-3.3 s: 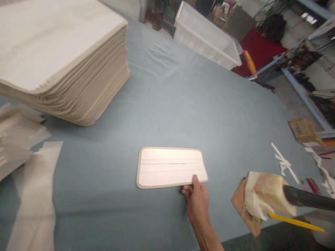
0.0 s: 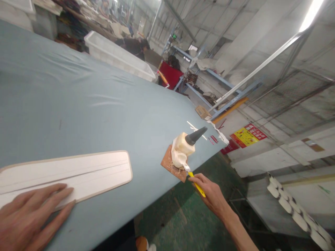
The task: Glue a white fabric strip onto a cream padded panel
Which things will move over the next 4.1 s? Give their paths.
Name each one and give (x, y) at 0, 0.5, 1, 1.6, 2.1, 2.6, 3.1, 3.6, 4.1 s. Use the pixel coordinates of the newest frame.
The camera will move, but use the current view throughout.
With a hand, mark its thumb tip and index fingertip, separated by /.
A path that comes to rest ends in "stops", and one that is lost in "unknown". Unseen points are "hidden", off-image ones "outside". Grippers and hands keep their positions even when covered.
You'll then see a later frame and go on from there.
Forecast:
yellow-handled glue brush: (195, 181) (131, 169) (31, 179) (41, 175) (65, 186) (88, 197) (46, 180) (66, 153) (57, 161)
right hand: (197, 185)/(188, 181) (146, 162)/(144, 165) (36, 167)/(49, 174) (72, 162)/(82, 163) unknown

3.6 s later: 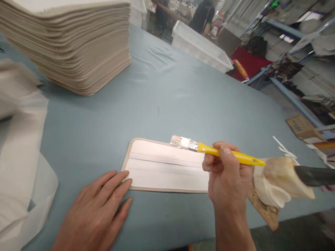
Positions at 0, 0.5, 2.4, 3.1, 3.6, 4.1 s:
yellow-handled glue brush: (216, 151) (199, 158) (258, 185) (170, 165) (231, 178) (257, 182)
right hand: (223, 144)/(214, 148) (201, 151)/(194, 155) (246, 174)/(240, 178) (167, 160)/(164, 166) (233, 173)/(226, 176) (251, 175)/(244, 179)

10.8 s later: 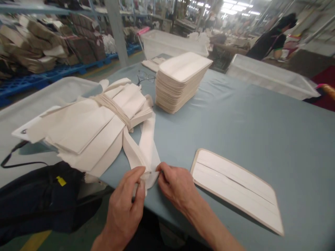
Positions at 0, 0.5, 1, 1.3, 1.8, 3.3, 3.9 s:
white fabric strip: (151, 167) (182, 188) outside (247, 235) (232, 209) (230, 178) (231, 179)
left hand: (141, 181)/(146, 170) (154, 168)/(159, 160) outside/(218, 218) (240, 209)/(224, 215) (220, 190)/(214, 194) (201, 178)/(204, 172) (201, 182)/(203, 166)
right hand: (162, 175)/(156, 171) (198, 206)/(194, 208) (249, 231)/(233, 233) (248, 210)/(246, 228) (241, 193)/(241, 211) (212, 163)/(218, 173) (212, 164)/(218, 174)

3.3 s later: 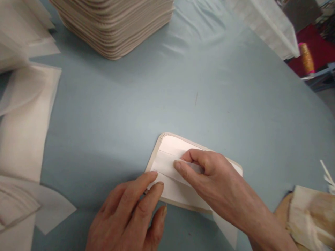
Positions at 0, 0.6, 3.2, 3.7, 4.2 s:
white fabric strip: (202, 190) (202, 190) (207, 173) (204, 172) (214, 177)
left hand: (154, 198)/(161, 185) (158, 194)/(162, 171) unknown
right hand: (178, 161)/(185, 178) (177, 162)/(184, 177) (254, 187)/(251, 194) (245, 182)/(250, 191) (245, 183)/(242, 190)

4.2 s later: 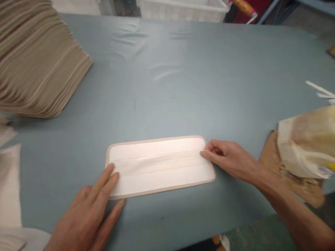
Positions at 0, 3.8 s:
right hand: (202, 152)/(208, 159) (210, 158)/(210, 140)

